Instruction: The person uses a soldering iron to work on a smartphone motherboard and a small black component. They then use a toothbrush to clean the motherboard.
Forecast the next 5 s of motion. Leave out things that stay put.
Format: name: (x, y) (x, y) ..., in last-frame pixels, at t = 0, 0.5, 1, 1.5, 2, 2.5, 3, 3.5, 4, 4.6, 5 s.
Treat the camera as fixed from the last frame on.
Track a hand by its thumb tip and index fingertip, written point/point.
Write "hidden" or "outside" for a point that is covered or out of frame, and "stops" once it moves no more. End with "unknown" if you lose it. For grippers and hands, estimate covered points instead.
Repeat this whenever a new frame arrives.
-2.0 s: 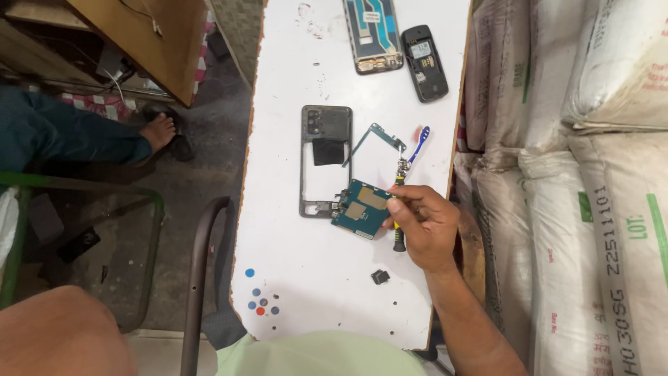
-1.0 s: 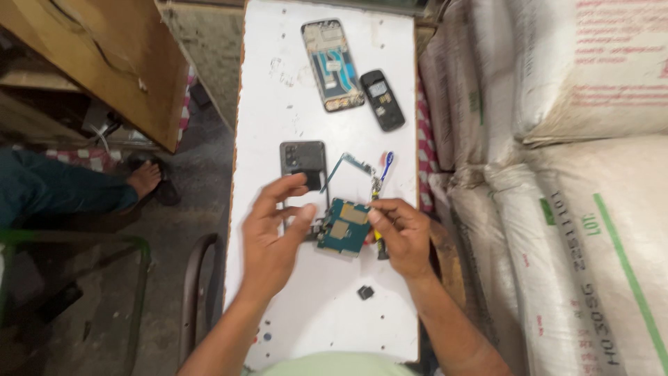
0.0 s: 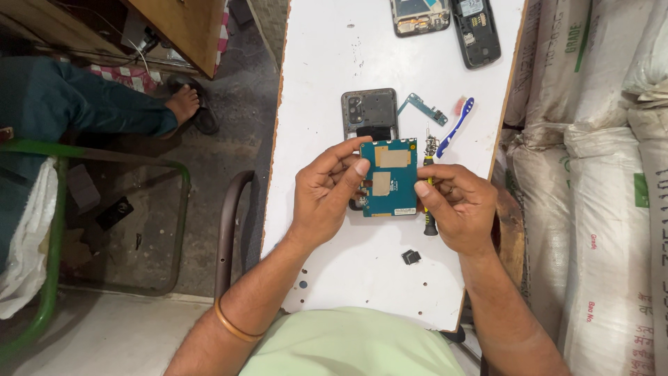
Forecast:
teal circuit board: (389, 179) (390, 178) (389, 182) (426, 171) (427, 169) (432, 184) (427, 176) (352, 131) (345, 127) (350, 132) (351, 135)
yellow and black screwdriver: (429, 181) (429, 181) (416, 168) (464, 211) (464, 204) (472, 204) (452, 204) (456, 188) (470, 187) (442, 204) (436, 199)
left hand: (362, 167)/(369, 142) (359, 166)/(363, 139) (353, 158)/(360, 150) (377, 188)/(370, 143) (401, 204)/(390, 141) (414, 219)/(398, 158) (411, 209)/(406, 168) (365, 157)/(351, 126) (365, 159)/(348, 126) (367, 164)/(353, 139) (367, 165)/(354, 145)
right hand: (421, 185)/(419, 173) (422, 186)/(420, 175) (398, 242)/(411, 174) (471, 185)/(449, 165) (470, 188)/(456, 171) (476, 190)/(459, 171) (445, 181)/(445, 177) (446, 191)/(456, 177) (462, 194)/(461, 186) (425, 196)/(420, 175) (420, 189)/(414, 169)

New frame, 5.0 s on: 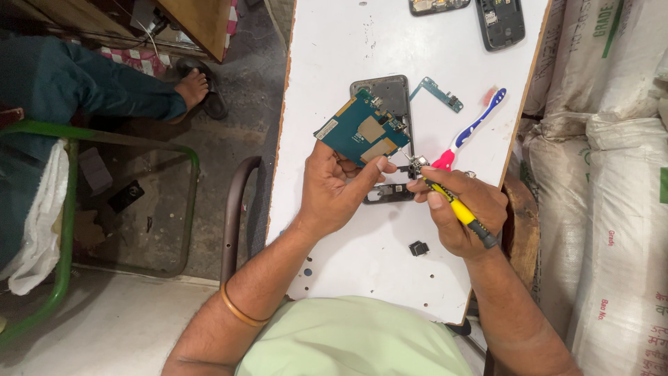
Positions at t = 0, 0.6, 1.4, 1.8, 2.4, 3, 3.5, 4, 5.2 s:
teal circuit board: (362, 129) (352, 114) (362, 119) (364, 121) (383, 143) (393, 149) (391, 148) (393, 148) (388, 152)
yellow and black screwdriver: (450, 200) (443, 205) (433, 215) (429, 215) (452, 191) (441, 185) (447, 183) (449, 189) (440, 193)
left hand: (378, 161)/(365, 139) (361, 144)/(360, 118) (355, 138)/(364, 115) (357, 138)/(365, 116) (378, 159)/(350, 93) (385, 167)/(390, 120) (384, 166)/(382, 112) (385, 167)/(371, 102) (390, 175)/(398, 155)
right hand: (434, 188)/(428, 167) (426, 193)/(421, 174) (416, 206)/(411, 188) (412, 207)/(405, 191) (411, 191)/(428, 181) (402, 195)/(421, 170) (404, 193)/(428, 159) (404, 195)/(428, 167) (414, 198)/(418, 185)

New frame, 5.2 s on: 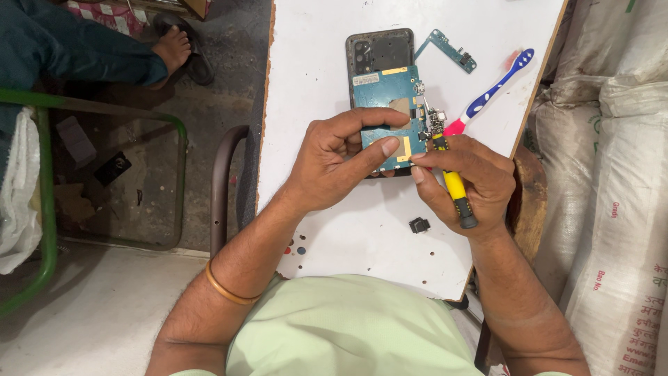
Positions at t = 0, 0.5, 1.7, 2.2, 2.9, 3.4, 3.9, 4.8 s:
teal circuit board: (389, 118) (387, 118) (393, 116) (426, 99) (432, 101) (430, 101) (428, 102) (419, 100)
yellow and black screwdriver: (447, 165) (441, 168) (453, 164) (474, 159) (469, 165) stops
left hand: (391, 145)/(401, 122) (384, 138)/(400, 115) (383, 138)/(390, 111) (389, 158)/(393, 142) (386, 153)/(386, 146) (392, 156)/(389, 146) (391, 157)/(387, 151) (397, 163)/(387, 158)
right hand: (418, 170)/(423, 156) (412, 171)/(419, 157) (413, 161)/(429, 149) (429, 151)/(448, 147) (425, 157)/(444, 155) (425, 157)/(442, 155) (422, 160)/(439, 157) (422, 161)/(441, 152)

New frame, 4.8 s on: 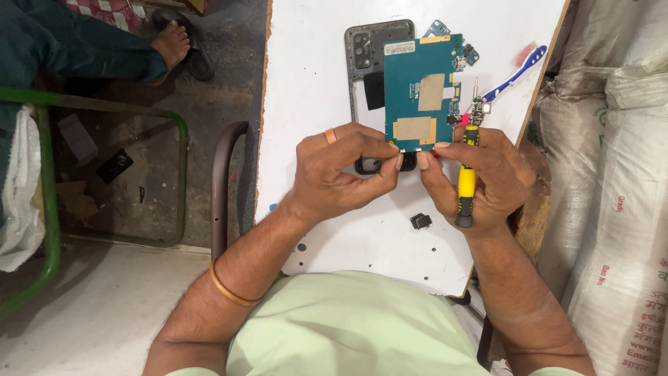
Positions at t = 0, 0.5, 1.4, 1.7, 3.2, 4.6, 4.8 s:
left hand: (399, 158)/(388, 154) (399, 158)/(388, 153) (398, 158)/(390, 153) (398, 154)/(395, 141) (395, 149)/(397, 141) (393, 152)/(392, 146) (392, 153)/(391, 146)
right hand: (424, 156)/(444, 147) (424, 155)/(442, 148) (425, 153)/(445, 145) (427, 151)/(445, 144) (429, 150)/(446, 144) (438, 145)/(450, 136) (443, 144)/(452, 136)

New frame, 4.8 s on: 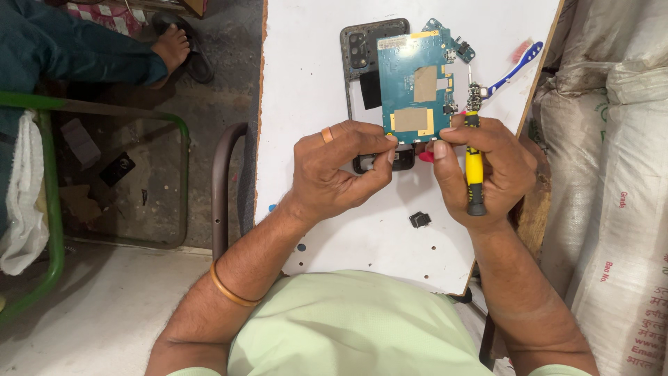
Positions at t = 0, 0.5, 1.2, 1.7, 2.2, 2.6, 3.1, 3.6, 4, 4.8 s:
yellow and black screwdriver: (473, 145) (469, 149) (468, 149) (467, 152) stops
right hand: (441, 142)/(449, 134) (438, 146)/(443, 135) (436, 146)/(444, 135) (424, 153)/(442, 144) (421, 156)/(440, 146) (416, 159)/(436, 147) stops

